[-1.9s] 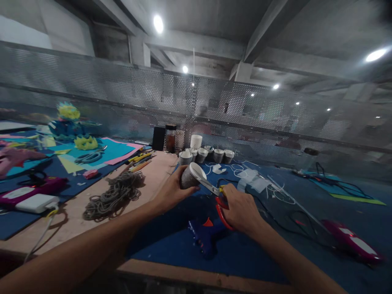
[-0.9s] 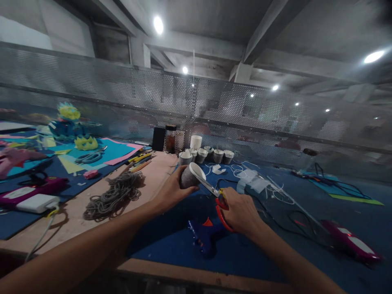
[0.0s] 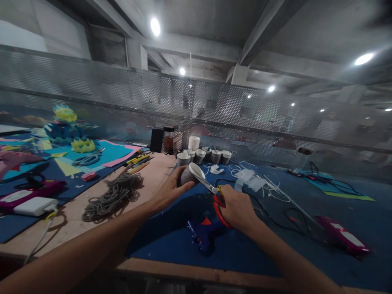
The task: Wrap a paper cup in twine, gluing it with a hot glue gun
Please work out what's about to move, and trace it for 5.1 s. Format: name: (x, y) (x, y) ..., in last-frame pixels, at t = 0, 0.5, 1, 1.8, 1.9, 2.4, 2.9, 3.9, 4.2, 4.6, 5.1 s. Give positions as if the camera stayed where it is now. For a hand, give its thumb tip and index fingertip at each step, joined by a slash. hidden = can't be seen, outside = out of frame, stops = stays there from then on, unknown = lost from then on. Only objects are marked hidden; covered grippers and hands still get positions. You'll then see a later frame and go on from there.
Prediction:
left hand: (194, 182)/(193, 167) (193, 182)/(192, 167) (193, 181)/(190, 166) (194, 184)/(191, 167) (194, 183)/(190, 166) (192, 178)/(192, 168) (192, 179)/(191, 168) (193, 180)/(190, 166) (193, 180)/(189, 164) (190, 173)/(195, 171) (191, 174)/(194, 169)

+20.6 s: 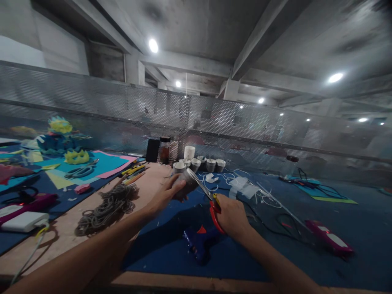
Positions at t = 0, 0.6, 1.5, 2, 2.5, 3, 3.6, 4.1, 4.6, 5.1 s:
left hand: (186, 180)/(189, 178) (186, 182)/(185, 174) (187, 185)/(186, 174) (188, 187)/(187, 175) (185, 181)/(189, 175) (186, 184)/(187, 173) (187, 185)/(186, 172) (187, 186)/(186, 174) (188, 186)/(186, 173) (189, 190)/(187, 174)

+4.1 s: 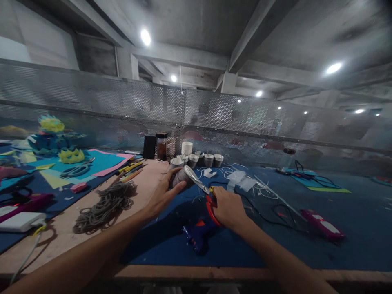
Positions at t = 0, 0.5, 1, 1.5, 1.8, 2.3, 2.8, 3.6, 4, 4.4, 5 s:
twine-wrapped paper cup: (184, 179) (184, 179) (185, 179) (185, 179) (185, 179) (186, 181) (187, 181) (188, 188) (185, 188) (184, 190) (183, 181)
red-handled scissors: (209, 192) (208, 194) (207, 194) (208, 194) (209, 194) (209, 193) (215, 186) (198, 165) stops
left hand: (184, 181)/(183, 169) (185, 181)/(183, 169) (186, 185)/(183, 169) (186, 185)/(183, 169) (186, 184)/(183, 168) (188, 189)/(185, 172) (184, 184)/(184, 171) (179, 183)/(189, 183) (177, 182)/(188, 183) (176, 180)/(188, 182) (175, 173)/(183, 179)
right hand: (210, 200)/(213, 195) (211, 201)/(214, 199) (210, 200)/(212, 197) (211, 200)/(214, 201) (211, 200)/(215, 202) (210, 199)/(214, 198) (210, 188)/(213, 192) (191, 176)/(193, 176) (191, 177)/(194, 177) (191, 177)/(193, 179) (191, 167)/(193, 168)

